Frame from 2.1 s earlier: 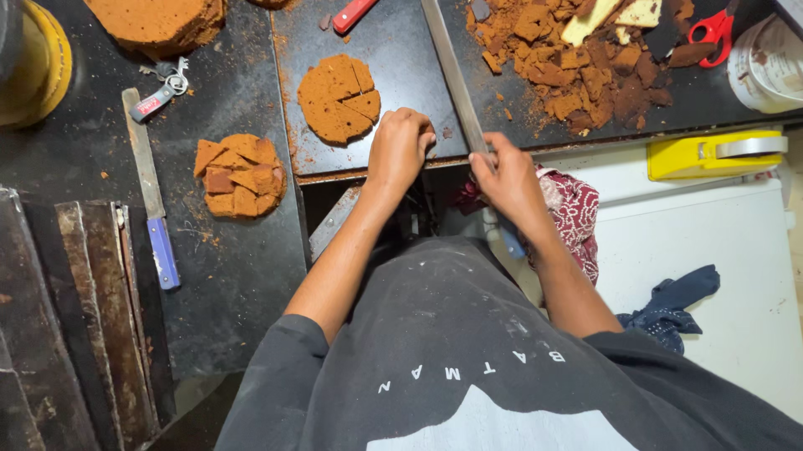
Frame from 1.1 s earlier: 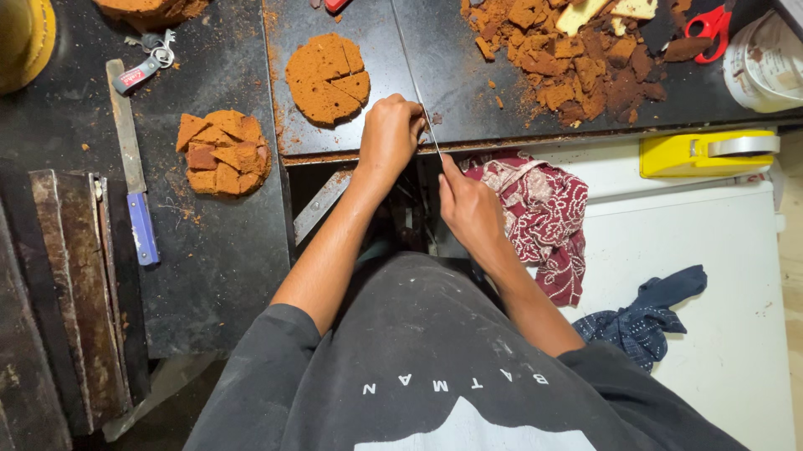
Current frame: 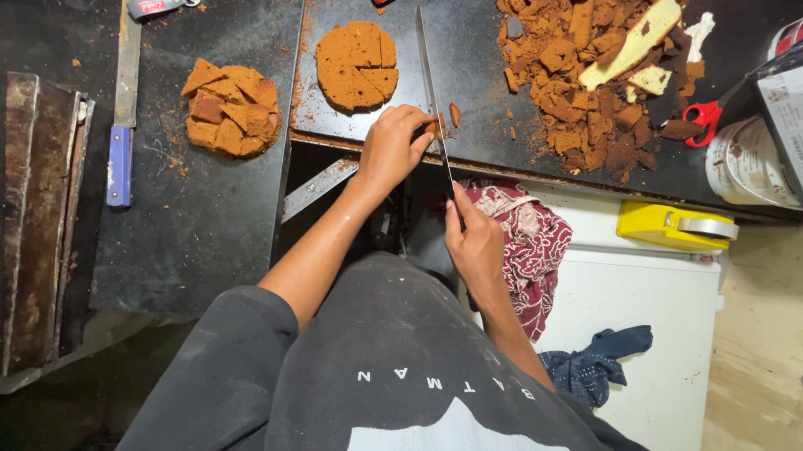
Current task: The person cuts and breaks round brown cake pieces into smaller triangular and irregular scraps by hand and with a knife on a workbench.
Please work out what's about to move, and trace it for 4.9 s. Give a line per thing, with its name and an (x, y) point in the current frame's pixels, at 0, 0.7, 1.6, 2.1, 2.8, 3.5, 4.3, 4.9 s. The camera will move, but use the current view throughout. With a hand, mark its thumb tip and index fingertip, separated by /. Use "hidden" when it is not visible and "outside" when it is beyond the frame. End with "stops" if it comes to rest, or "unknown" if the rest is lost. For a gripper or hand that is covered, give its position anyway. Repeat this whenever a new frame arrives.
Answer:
long serrated knife with dark blue handle: (435, 113) (501, 80) (482, 33) stops
thin triangular cake slice: (432, 128) (433, 124) (143, 140) (125, 152) (126, 97) hidden hidden (148, 79)
small thin cake sliver: hidden hidden (400, 109) (248, 106) (240, 112) (234, 111) (205, 109) hidden
left hand: (431, 137)/(431, 118) (439, 141)/(429, 119) (162, 148)/(145, 135) (142, 153)/(115, 138) (131, 102)/(109, 90) (214, 91)/(212, 85) (165, 56)/(194, 44) (183, 197)/(126, 157)
right hand: (452, 204)/(456, 181) (499, 156)/(507, 135) (403, 119)/(404, 102) (252, 106)/(254, 93) (240, 119)/(254, 108) (246, 124)/(252, 110) (217, 124)/(206, 97) (160, 94)/(139, 69)

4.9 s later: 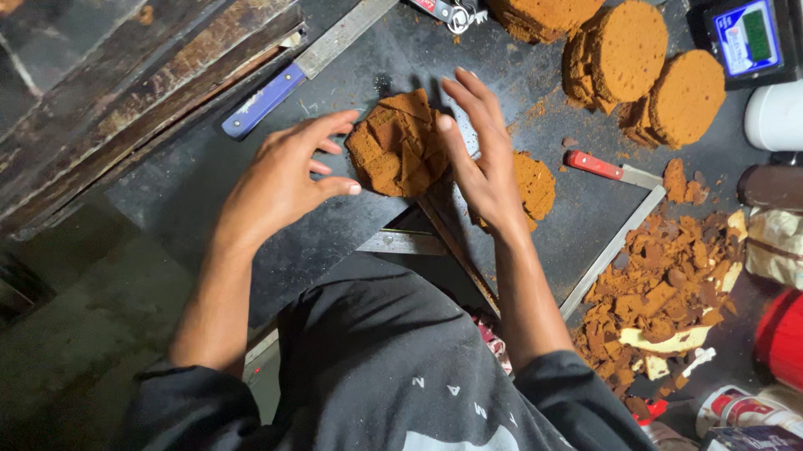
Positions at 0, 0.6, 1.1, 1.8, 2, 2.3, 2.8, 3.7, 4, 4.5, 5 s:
half-round brown cake slab: (511, 175) (511, 175) (511, 175) (516, 181) (525, 167) (483, 145) (482, 155) (480, 173) (538, 194) (584, 216) (562, 234)
oblong brown cake chunk: (538, 182) (538, 182) (538, 182) (541, 190) (543, 191) (545, 182) (616, 229) (551, 196) (601, 241) (631, 247) (713, 275)
brown cake wedge with dark underside: (522, 222) (522, 222) (522, 222) (515, 219) (518, 217) (520, 212) (594, 255) (525, 222) (555, 275) (592, 268) (649, 294)
left hand: (354, 186)/(351, 112) (373, 167)/(369, 99) (404, 138)/(397, 86) (518, 202)/(516, 164) (530, 183)/(525, 148) (513, 99)/(514, 143) (583, 101)/(586, 135) (516, 144)/(512, 154) (575, 175)/(571, 173) (628, 190)/(623, 195) (602, 221)/(589, 216)
right hand: (445, 121)/(448, 84) (404, 110)/(409, 79) (549, 199)/(594, 168) (490, 233)/(581, 167) (492, 241)/(583, 168) (497, 228)/(588, 159) (571, 229)/(613, 158) (523, 216)/(554, 176) (570, 284)/(618, 226) (577, 277)/(636, 230) (668, 305)/(751, 265)

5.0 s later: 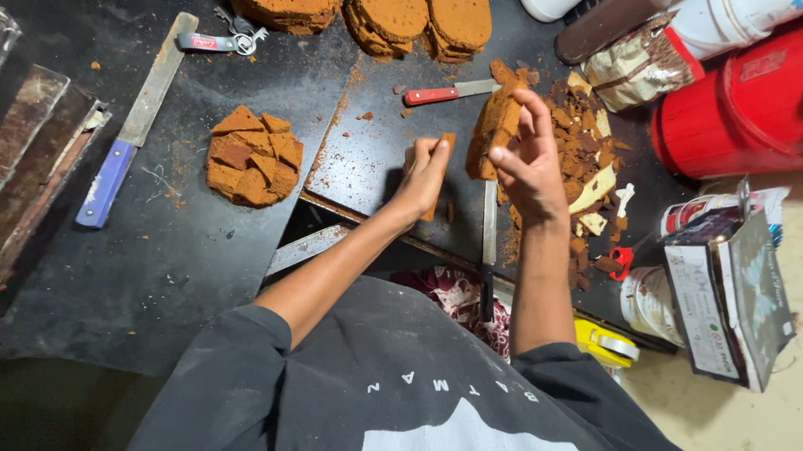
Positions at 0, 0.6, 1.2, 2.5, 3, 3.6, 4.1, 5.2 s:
half-round brown cake slab: (439, 175) (417, 177) (347, 146) (242, 188) (231, 195) (227, 198) (231, 195) (237, 196)
oblong brown cake chunk: (499, 115) (491, 120) (493, 144) (291, 137) (256, 156) (242, 157) (243, 154) (263, 161)
brown cake wedge with dark underside: (484, 159) (481, 162) (493, 198) (314, 177) (285, 185) (281, 191) (283, 192) (292, 195)
small brown cake wedge: hidden hidden (473, 153) hidden hidden hidden (273, 142) (284, 150)
dark brown triangular cake piece: hidden hidden (465, 193) hidden hidden hidden hidden (291, 170)
left hand: (444, 144)/(441, 149) (424, 146)/(419, 146) (343, 104)/(355, 103) (216, 173)/(188, 173) (257, 217)/(185, 175) (283, 225)/(167, 173) (292, 229)/(169, 164) (300, 234)/(179, 159)
right hand: (493, 155)/(517, 92) (493, 163)/(509, 103) (517, 191)/(514, 120) (304, 186)/(269, 133) (284, 209)/(216, 149) (259, 200)/(212, 136) (262, 186)/(229, 126) (283, 141)/(261, 108)

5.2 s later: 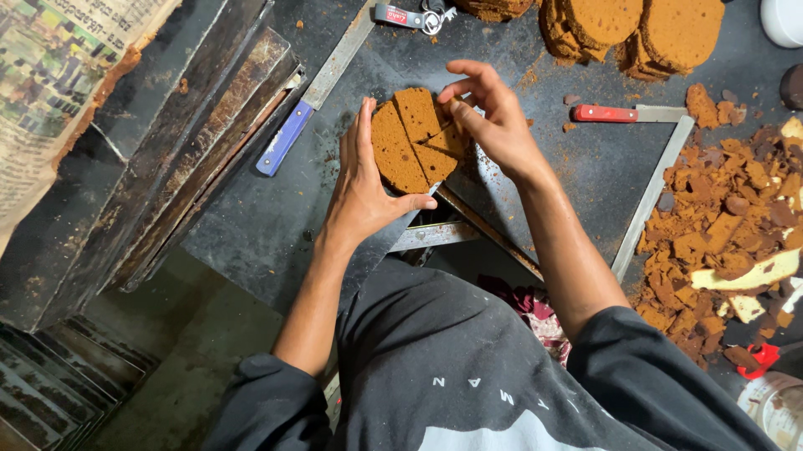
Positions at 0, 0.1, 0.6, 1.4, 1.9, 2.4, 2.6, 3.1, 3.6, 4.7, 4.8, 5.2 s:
half-round brown cake slab: (394, 150) (394, 150) (404, 155) (404, 155) (404, 155) (395, 146) (392, 152) (384, 143) (415, 132) (320, 89) (317, 82) (365, 138)
oblong brown cake chunk: (417, 114) (417, 114) (417, 114) (417, 114) (417, 114) (415, 115) (415, 120) (421, 118) (444, 137) (491, 104) stops
brown cake wedge with dark underside: (435, 163) (435, 163) (435, 163) (435, 163) (435, 163) (430, 159) (427, 164) (415, 171) (430, 165) (375, 144) (370, 141) (432, 138)
small brown cake wedge: (443, 110) (444, 110) (450, 101) (545, 120) (513, 129) stops
dark brown triangular cake piece: (450, 140) (451, 139) (458, 138) (491, 153) (492, 149) hidden hidden hidden hidden (449, 152) stops
left hand: (435, 207)/(363, 102) (435, 207)/(362, 103) (426, 40)/outside (464, 40)/(465, 53) (451, 47)/(441, 44) (401, 171)/(367, 146) (401, 168)/(370, 144) (401, 145)/(371, 101) (424, 135)/(430, 94) (312, 83)/(316, 58) (301, 85)/(309, 53) (399, 159)/(401, 116)
right hand: (455, 109)/(449, 69) (457, 103)/(453, 69) (462, 98)/(461, 74) (522, 147)/(520, 131) (494, 164)/(500, 138) (448, 176)/(402, 84) (439, 178)/(392, 94) (419, 179)/(395, 95) (425, 172)/(474, 119) (374, 170)/(346, 123) (377, 167)/(354, 109) (434, 151)/(465, 117)

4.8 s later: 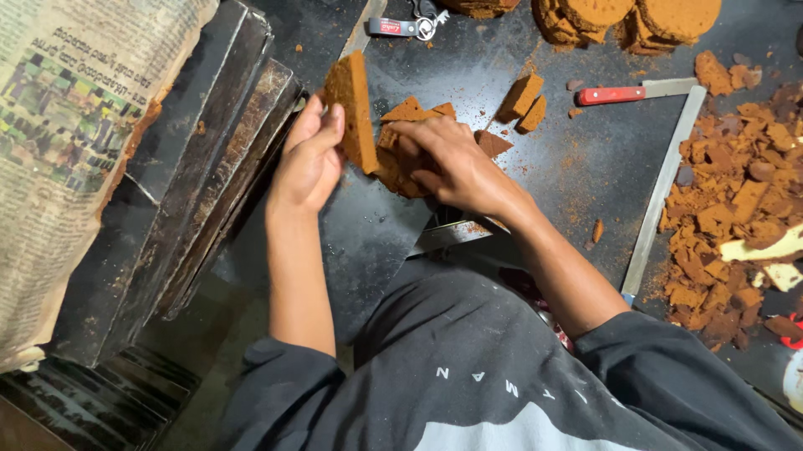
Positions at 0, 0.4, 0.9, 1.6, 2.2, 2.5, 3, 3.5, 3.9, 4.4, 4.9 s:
long serrated knife with dark blue handle: (659, 198) (659, 198) (686, 191) (681, 200) (653, 193) (649, 192) (660, 185) (652, 185) (611, 212) (704, 223) (691, 220)
half-round brown cake slab: (353, 110) (407, 155) (541, 186) (582, 206) (609, 202) (601, 194) (604, 197) (605, 210) (558, 196) (513, 204) (506, 250)
brown cake wedge with dark underside: (408, 157) (471, 143) (555, 187) (595, 203) (625, 201) (622, 189) (624, 197) (627, 216) (584, 202) (544, 210) (534, 251)
left hand: (338, 115)/(342, 84) (440, 169)/(436, 128) (569, 188)/(569, 179) (616, 214)/(602, 201) (643, 210)/(635, 193) (633, 199)/(631, 186) (641, 209)/(632, 196) (651, 224)/(643, 213) (603, 203)/(597, 189) (558, 215)/(554, 202) (543, 254)/(540, 253)
right hand: (419, 181)/(390, 129) (474, 157)/(500, 118) (637, 248)/(664, 237) (626, 296)/(627, 274) (612, 339)/(654, 315) (607, 344)/(644, 322) (615, 340)/(652, 315) (617, 328)/(653, 302) (599, 338)/(624, 311) (656, 286)/(682, 275) (537, 279)/(548, 243)

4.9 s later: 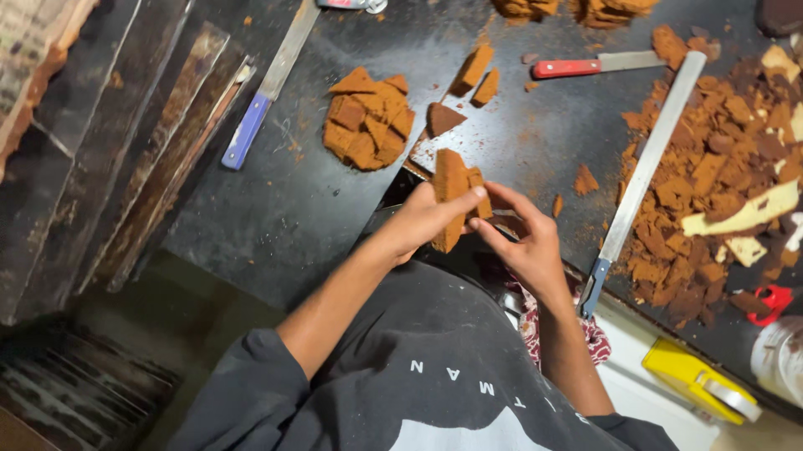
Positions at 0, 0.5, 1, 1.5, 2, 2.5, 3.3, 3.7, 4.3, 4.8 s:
half-round brown cake slab: (449, 198) (370, 164) (355, 124) (296, 126) (277, 141) (276, 148) (275, 160) stops
brown cake wedge with dark underside: (477, 197) (517, 182) (503, 168) hidden hidden hidden hidden hidden hidden (499, 184)
thin triangular cake slice: (353, 83) (353, 83) (353, 83) (353, 83) (306, 68) (309, 83) (351, 108) (348, 108) (346, 105) hidden
left hand: (479, 194)/(482, 198) (386, 175)/(362, 139) (341, 116)/(323, 83) (274, 124)/(263, 101) (254, 133)/(227, 109) (312, 91)/(304, 82) (343, 116)/(347, 109) (343, 115)/(347, 104) (339, 108)/(341, 89) (370, 97)/(367, 78)
right hand: (476, 222)/(486, 184) (522, 184)/(524, 171) (509, 174)/(512, 160) (460, 134)/(462, 116) (332, 72)/(332, 59) (346, 98)/(340, 85) (378, 109)/(379, 97) (385, 104)/(387, 90) (373, 111)/(374, 106) (479, 82)/(479, 71)

